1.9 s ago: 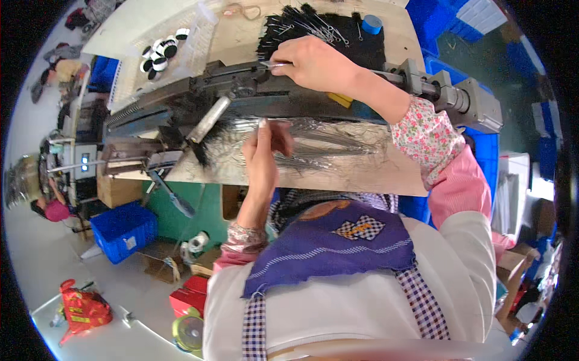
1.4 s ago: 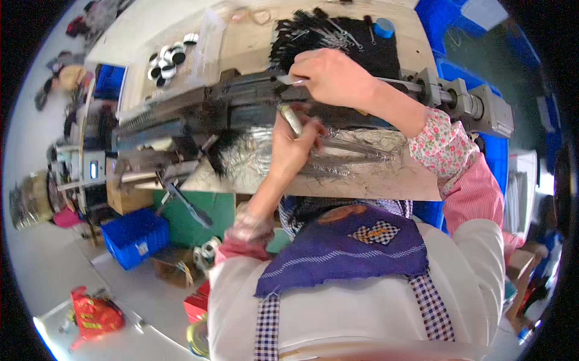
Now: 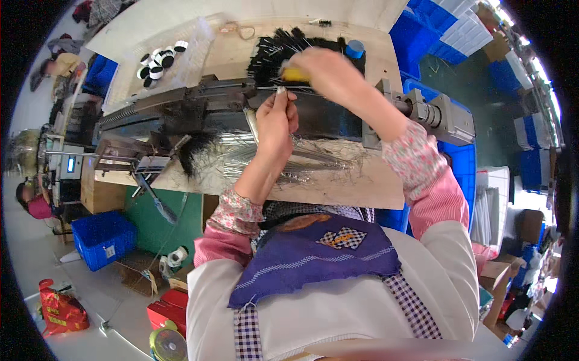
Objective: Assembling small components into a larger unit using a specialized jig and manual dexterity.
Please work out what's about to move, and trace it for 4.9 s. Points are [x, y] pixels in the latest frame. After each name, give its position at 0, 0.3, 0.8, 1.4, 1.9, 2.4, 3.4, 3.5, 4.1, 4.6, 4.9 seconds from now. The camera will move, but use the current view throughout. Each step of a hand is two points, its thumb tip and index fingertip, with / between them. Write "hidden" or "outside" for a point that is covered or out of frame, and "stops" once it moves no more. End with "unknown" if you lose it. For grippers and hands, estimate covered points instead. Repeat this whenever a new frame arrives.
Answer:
yellow bristle holder: [294, 74] [286, 88] [278, 89] [272, 88] [268, 88] [281, 95] [308, 109] stops
flat metal comb: hidden [297, 65] [298, 52] [279, 82] [274, 77] hidden hidden hidden [303, 95] stops
blue-handled feeder lever: [163, 208] [163, 208] [163, 208] [163, 208] [163, 208] [163, 208] [143, 182] [165, 207] stops
folded wire brush stem: [306, 89] [306, 89] [306, 89] [306, 89] [306, 89] [306, 89] [306, 89] [306, 89] [281, 87] [292, 42] hidden
metal spring snips: hidden hidden hidden hidden hidden hidden hidden hidden [258, 115] [317, 116] hidden
left hand: [282, 90]/[292, 99] [276, 89]/[287, 99] [238, 88]/[286, 78] [238, 93]/[277, 82] [230, 92]/[267, 88] [263, 94]/[275, 92] [176, 187]/[148, 182] [247, 175]/[191, 141] [279, 126]/[293, 137] [313, 130]/[313, 126] [288, 98]/[285, 98]
right hand: [306, 71]/[298, 64] [292, 83]/[283, 78] [309, 61]/[305, 46] [293, 86]/[286, 80] [292, 91]/[288, 79] [311, 131]/[305, 116] [371, 152]/[375, 145] [383, 139]/[388, 131] [318, 96]/[308, 87] [302, 50]/[299, 43] [308, 95]/[305, 86]

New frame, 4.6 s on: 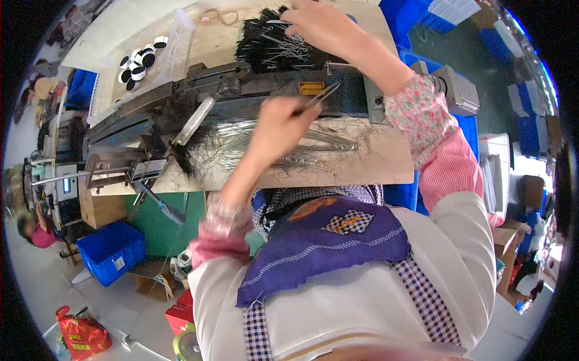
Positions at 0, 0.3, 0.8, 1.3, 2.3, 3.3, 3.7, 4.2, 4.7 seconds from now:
yellow bristle holder: [311, 88] [311, 88] [311, 88] [314, 77] [320, 53] [265, 72] stops
flat metal comb: [299, 74] [298, 73] [261, 69] [286, 102] hidden [275, 63] [269, 65] [271, 61] [266, 64]
silver clamp lever: [194, 121] [194, 121] [192, 117] [252, 118] stops
left hand: [316, 112]/[315, 107] [285, 81]/[282, 81] [185, 96]/[209, 91] [202, 138]/[216, 148] [270, 72]/[281, 81] [235, 73]/[284, 60] [231, 81]/[275, 64] [229, 71]/[272, 59] [231, 75]/[276, 62]
right hand: [294, 29]/[290, 22] [307, 76]/[302, 67] [263, 74]/[261, 66] [293, 94]/[281, 86] [333, 51]/[322, 44] [292, 67]/[276, 51] [283, 65]/[276, 62] [287, 63]/[277, 58] [288, 66]/[278, 64]

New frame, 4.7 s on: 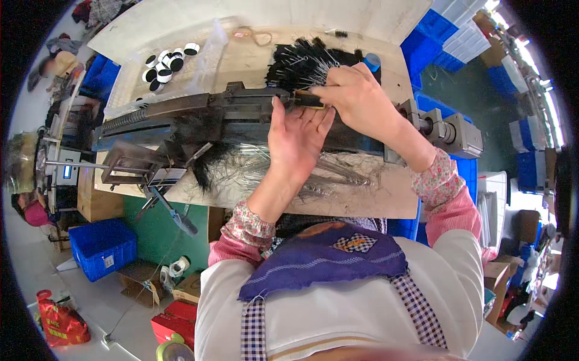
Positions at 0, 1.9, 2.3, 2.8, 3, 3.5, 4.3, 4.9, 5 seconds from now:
yellow bristle holder: [308, 100] [344, 125] stops
flat metal comb: [308, 92] hidden [384, 166] [343, 108] [331, 107] [320, 102] [301, 95] [305, 81] [313, 71]
silver clamp lever: [286, 142] [286, 142] [286, 142] [286, 142] [286, 142] [286, 142] [286, 142] [289, 129] [240, 127]
folded wire brush stem: [312, 99] [312, 99] [309, 95] [307, 90] [305, 89] [312, 52] hidden hidden hidden
folded wire brush stem: hidden hidden hidden [323, 170] hidden hidden hidden [290, 98] [293, 92]
metal spring snips: hidden hidden hidden [305, 156] [280, 124] [345, 131] hidden hidden hidden
left hand: [274, 96]/[316, 92] [268, 161]/[261, 140] [270, 204]/[238, 162] [311, 155]/[317, 157] [294, 134]/[307, 142] [349, 139]/[347, 139] [280, 138]/[291, 144] [298, 129]/[306, 129] [234, 104]/[254, 84]
right hand: [327, 98]/[319, 94] [348, 179]/[350, 170] [384, 169]/[391, 161] [355, 111]/[349, 106] [347, 113]/[341, 106] [331, 68]/[330, 60] [302, 101]/[299, 92] [301, 101]/[303, 96] [303, 99]/[307, 95]

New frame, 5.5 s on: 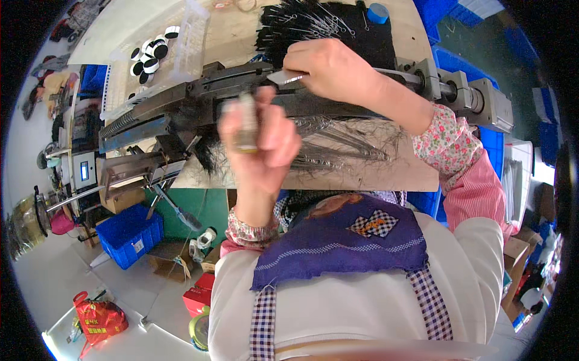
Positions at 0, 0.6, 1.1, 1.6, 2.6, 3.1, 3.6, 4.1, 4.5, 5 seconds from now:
yellow bristle holder: [345, 89] [344, 88] [351, 92] [340, 84] [308, 65] [289, 67] [294, 67] [291, 71] [285, 76] [345, 92]
flat metal comb: [285, 78] [350, 81] [356, 80] [345, 66] [313, 32] [308, 45] [301, 61] [301, 42] [355, 61] [414, 94]
silver clamp lever: [246, 122] [282, 122] stops
blue-handled feeder lever: [187, 218] [180, 212] [193, 208] stops
folded wire brush stem: [298, 64] [320, 67] stops
left hand: [232, 104]/[269, 94] [172, 217]/[174, 207] [195, 136]/[212, 134] [357, 79]/[363, 101] [293, 69]/[318, 78] [250, 75]/[302, 50] [252, 76]/[301, 59] [238, 80]/[287, 74] [247, 72]/[289, 72] [328, 99]/[338, 93]
right hand: [300, 74]/[293, 68] [352, 82]/[354, 69] [352, 83]/[362, 78] [355, 91]/[354, 88] [313, 53]/[303, 49] [318, 84]/[297, 69] [328, 64]/[316, 58] [325, 59]/[317, 44] [312, 76]/[307, 59] [375, 153]/[375, 137]

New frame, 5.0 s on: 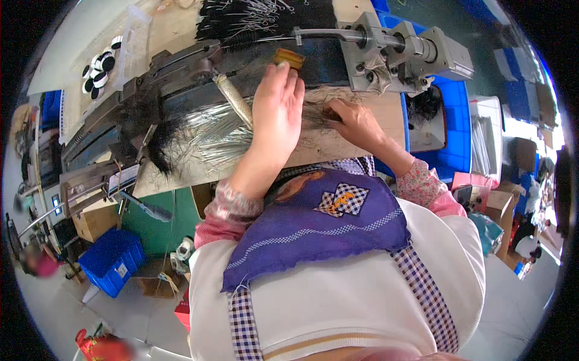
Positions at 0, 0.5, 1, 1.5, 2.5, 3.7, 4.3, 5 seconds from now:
yellow bristle holder: [289, 60] [289, 55] [289, 55] [289, 55] [289, 55] [291, 54] [342, 112] [251, 39]
flat metal comb: [358, 46] [410, 74] [328, 58] [275, 48] [256, 37] [291, 42] [273, 38] [243, 34]
blue-handled feeder lever: [156, 212] [131, 239] [152, 216] stops
folded wire brush stem: [264, 41] [264, 41] [264, 41] [250, 41] hidden hidden hidden hidden
folded wire brush stem: hidden [356, 75] [269, 90] [258, 71] [240, 42] [266, 40] stops
left hand: [271, 69]/[282, 63] [142, 235]/[119, 247] [240, 139]/[209, 101] [255, 80]/[272, 91] [221, 61]/[227, 56] [148, 142]/[158, 138] [252, 42]/[266, 54] [240, 46]/[257, 55]
right hand: [333, 122]/[330, 106] [380, 64]/[375, 62] [287, 64]/[274, 67] [294, 43]/[274, 34] [256, 47]/[250, 39] [301, 47]/[299, 38] [344, 105]/[344, 95] [258, 32]/[245, 28]

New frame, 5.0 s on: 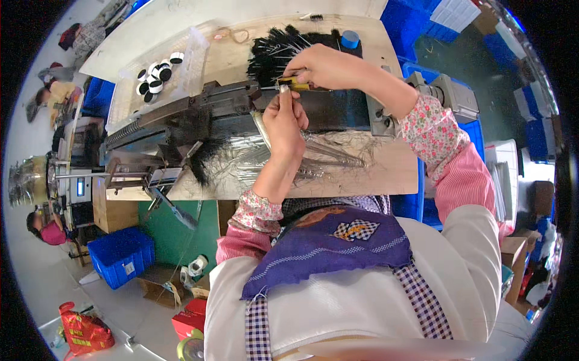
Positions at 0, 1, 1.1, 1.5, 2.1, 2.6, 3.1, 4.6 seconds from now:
yellow bristle holder: [294, 84] [274, 87] [273, 87] [279, 87] [281, 86] [278, 89] [312, 116] [312, 116]
flat metal comb: [288, 78] [283, 80] [282, 80] [280, 80] [284, 57] hidden hidden [307, 105]
silver clamp lever: [261, 129] [261, 129] [261, 129] [261, 129] [261, 129] [261, 129] [261, 129] [211, 127]
folded wire brush stem: [317, 90] [317, 90] [317, 90] [317, 90] [317, 90] [317, 90] [317, 90] [288, 94]
left hand: [284, 88]/[297, 98] [245, 91]/[286, 78] [250, 96]/[290, 83] [246, 97]/[284, 82] [238, 97]/[280, 84] [249, 88]/[276, 86] [288, 183]/[288, 153] [178, 144]/[181, 141]
right hand: [299, 78]/[289, 73] [307, 86]/[281, 70] [299, 91]/[277, 80] [290, 81]/[285, 78] [294, 66]/[288, 55] [306, 92]/[299, 81] [360, 171]/[360, 161] [327, 101]/[315, 95]

